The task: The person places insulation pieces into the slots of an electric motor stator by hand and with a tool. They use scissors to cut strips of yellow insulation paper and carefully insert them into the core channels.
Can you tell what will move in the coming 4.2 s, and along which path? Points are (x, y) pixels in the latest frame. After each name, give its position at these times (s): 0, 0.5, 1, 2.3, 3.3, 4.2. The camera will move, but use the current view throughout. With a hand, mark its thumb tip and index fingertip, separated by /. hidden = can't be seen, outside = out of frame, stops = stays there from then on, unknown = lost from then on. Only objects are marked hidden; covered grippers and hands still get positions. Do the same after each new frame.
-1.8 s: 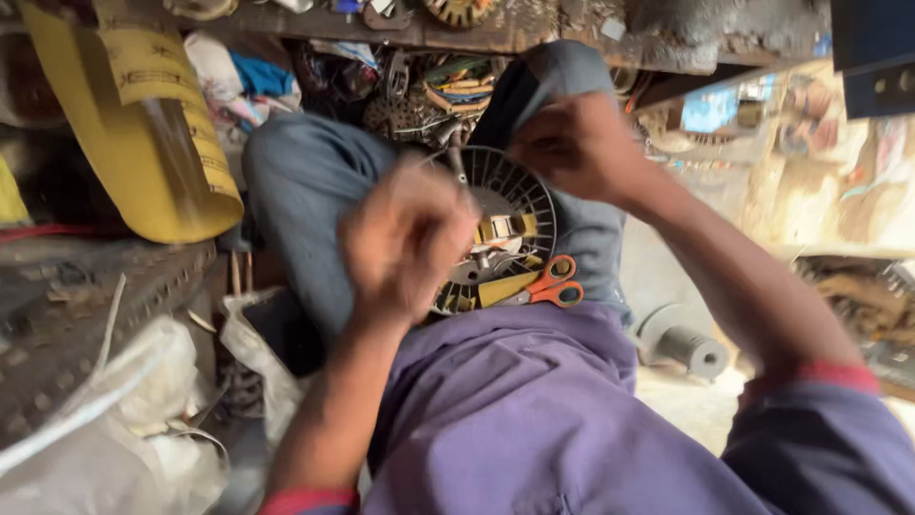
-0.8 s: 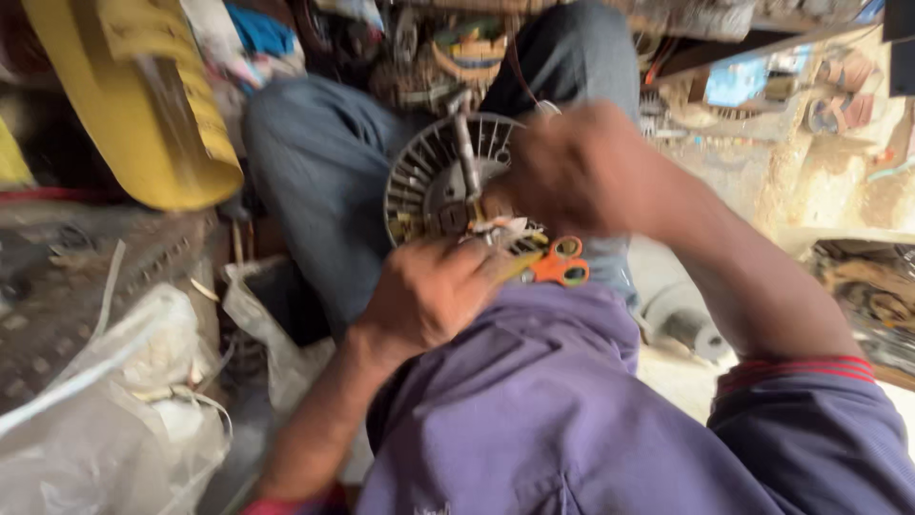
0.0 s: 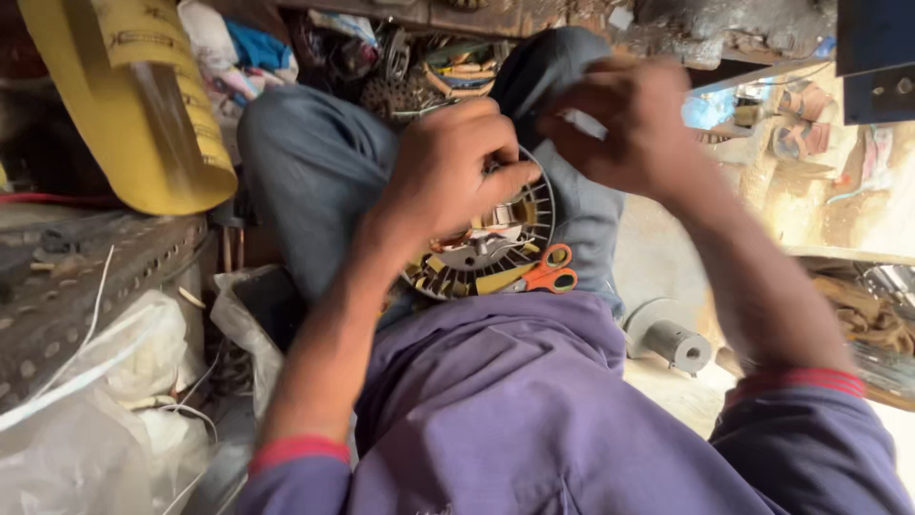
left hand: (518, 188)/(498, 173) (519, 188)/(501, 184) (513, 199)/(496, 202) (516, 197)/(503, 182) (496, 205)/(488, 197) (497, 213)/(501, 194)
right hand: (552, 154)/(554, 142) (541, 153)/(520, 146) (544, 137)/(537, 128) (562, 199)/(553, 191) (519, 136)/(520, 125) (566, 291)/(566, 276)

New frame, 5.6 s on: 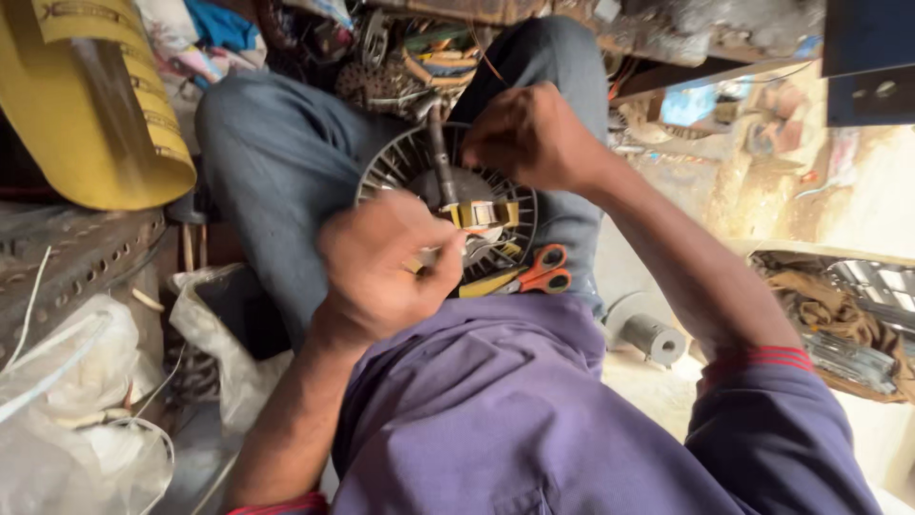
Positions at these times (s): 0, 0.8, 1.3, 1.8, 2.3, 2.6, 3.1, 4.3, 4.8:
thin copper winding wire: (493, 69) hidden hidden hidden (496, 88) hidden hidden hidden hidden
left hand: (461, 233)/(449, 229) (458, 210)/(434, 196) (447, 208)/(432, 206) (463, 229)/(445, 228) (465, 277)/(466, 265) (460, 196)/(447, 181) (466, 201)/(442, 188) (458, 193)/(435, 184) (464, 176)/(446, 171)
right hand: (482, 169)/(479, 159) (486, 200)/(480, 196) (467, 145)/(468, 140) (473, 162)/(470, 149) (504, 221)/(476, 197) (526, 227)/(523, 220) (501, 177)/(493, 162) (507, 208)/(475, 200) (500, 139)/(501, 130)

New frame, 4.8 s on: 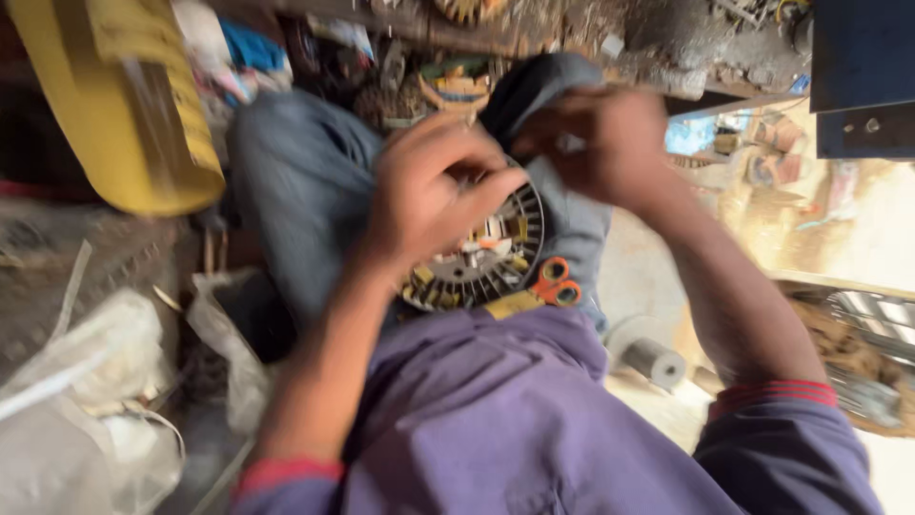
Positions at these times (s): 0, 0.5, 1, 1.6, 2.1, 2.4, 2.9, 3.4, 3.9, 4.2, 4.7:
thin copper winding wire: hidden (527, 91) (530, 136) (445, 125) (465, 128) (445, 159) hidden hidden hidden (509, 146) (514, 179)
motor stator with steel shaft and yellow insulation: (478, 233) (478, 233) (478, 233) (494, 223) (506, 231) (515, 263) (486, 289) stops
left hand: (497, 186)/(480, 180) (491, 231)/(481, 229) (497, 294)/(488, 285) (490, 270)/(481, 238) (498, 274)/(498, 254) (496, 294)/(489, 270) (478, 240)/(478, 232) (494, 275)/(510, 257) (483, 242)/(482, 231) (486, 303)/(478, 295) (486, 317)/(487, 301)
right hand: (532, 156)/(533, 147) (504, 173)/(502, 161) (510, 218)/(499, 208) (509, 278)/(530, 250) (531, 268)/(522, 247) (489, 245)/(461, 238) (539, 399)/(525, 380) (563, 214)/(561, 211) (544, 396)/(520, 380) (501, 201)/(494, 193) (522, 277)/(516, 260)

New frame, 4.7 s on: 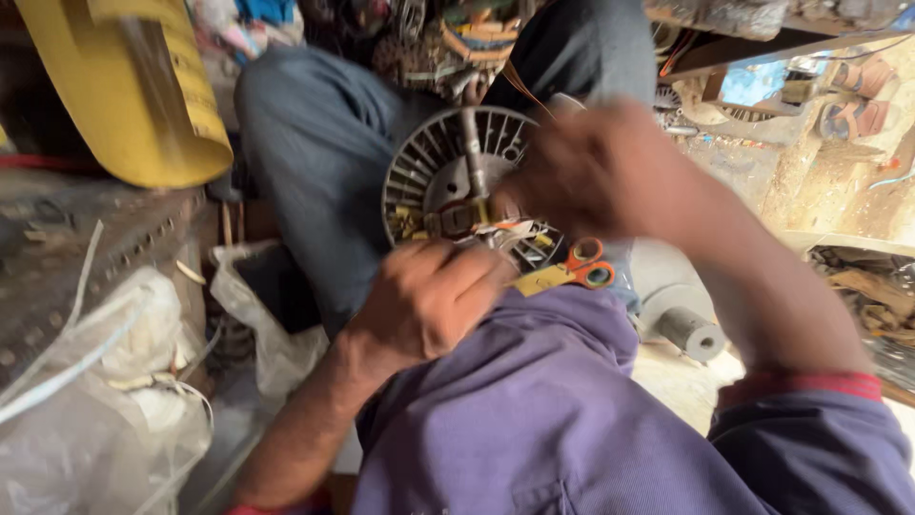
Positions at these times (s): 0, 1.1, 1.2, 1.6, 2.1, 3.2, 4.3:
thin copper winding wire: (526, 89) (529, 67) (529, 65) hidden hidden hidden hidden
left hand: (494, 253)/(495, 235) (506, 231)/(513, 218) (508, 253)/(509, 246) (515, 168)/(510, 157) (508, 179)/(490, 161) (491, 151)/(475, 135) (509, 161)/(487, 148)
right hand: (536, 209)/(530, 190) (559, 285)/(544, 274) (531, 186)/(514, 180) (577, 302)/(565, 293) (566, 232)/(546, 216) (550, 183)/(535, 168) (556, 141)/(541, 128)

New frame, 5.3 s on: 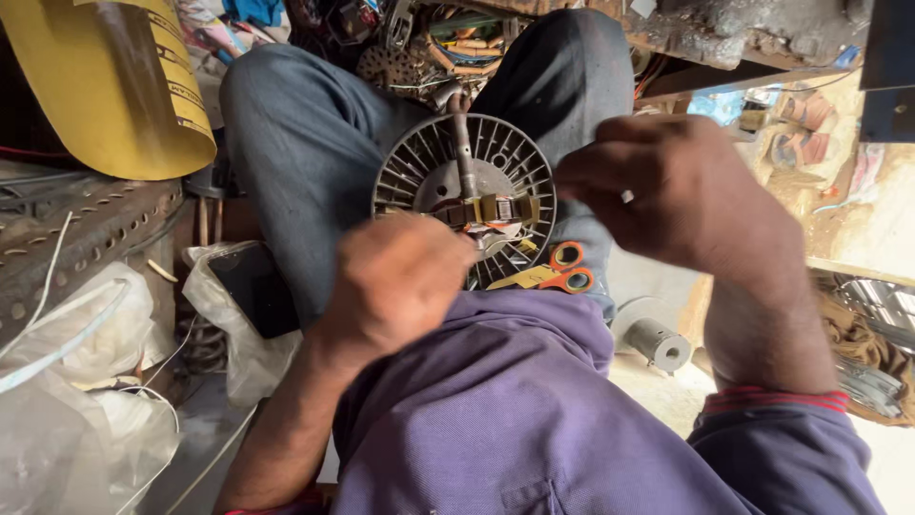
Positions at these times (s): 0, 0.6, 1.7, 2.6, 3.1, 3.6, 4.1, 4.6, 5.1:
thin copper winding wire: hidden hidden (529, 57) hidden hidden hidden (522, 53) (531, 79) hidden
left hand: (471, 255)/(469, 248) (529, 141)/(522, 137) (496, 205)/(484, 202) (488, 165)/(472, 147) (515, 181)/(498, 165) (520, 180)/(502, 172) (492, 208)/(477, 207) (506, 264)/(510, 248) (493, 230)/(490, 216)
right hand: (572, 191)/(568, 183) (651, 192)/(636, 187) (520, 142)/(521, 133) (539, 272)/(537, 263) (557, 186)/(545, 165) (526, 152)/(520, 138) (500, 142)/(492, 136) (512, 191)/(504, 172) (545, 279)/(541, 268)

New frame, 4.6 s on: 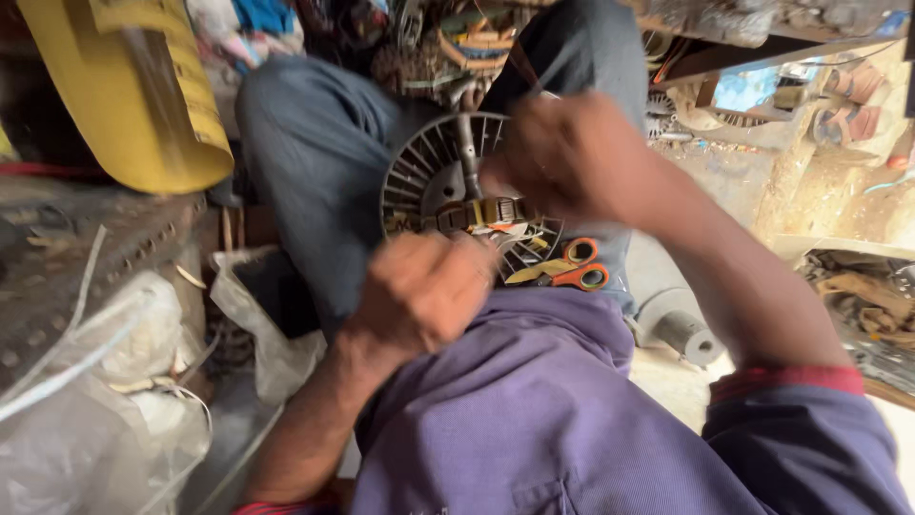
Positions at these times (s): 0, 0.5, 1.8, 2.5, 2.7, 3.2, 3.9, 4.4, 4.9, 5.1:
thin copper winding wire: (523, 69) hidden (563, 60) (505, 112) (551, 47) (548, 68) (533, 29) (561, 40) (549, 146) (506, 105)
left hand: (502, 262)/(505, 246) (492, 227)/(488, 212) (486, 136)/(480, 128) (491, 220)/(502, 201) (508, 238)/(504, 230) (492, 243)/(494, 228) (494, 208)/(487, 197) (492, 229)/(495, 220) (496, 150)/(483, 140) (489, 159)/(480, 151)
right hand: (512, 185)/(503, 165) (549, 274)/(544, 263) (564, 189)/(555, 177) (566, 332)/(540, 312) (529, 153)/(532, 145) (537, 229)/(538, 219) (519, 148)/(514, 137) (546, 216)/(526, 194) (565, 165)/(566, 157) (536, 293)/(538, 279)

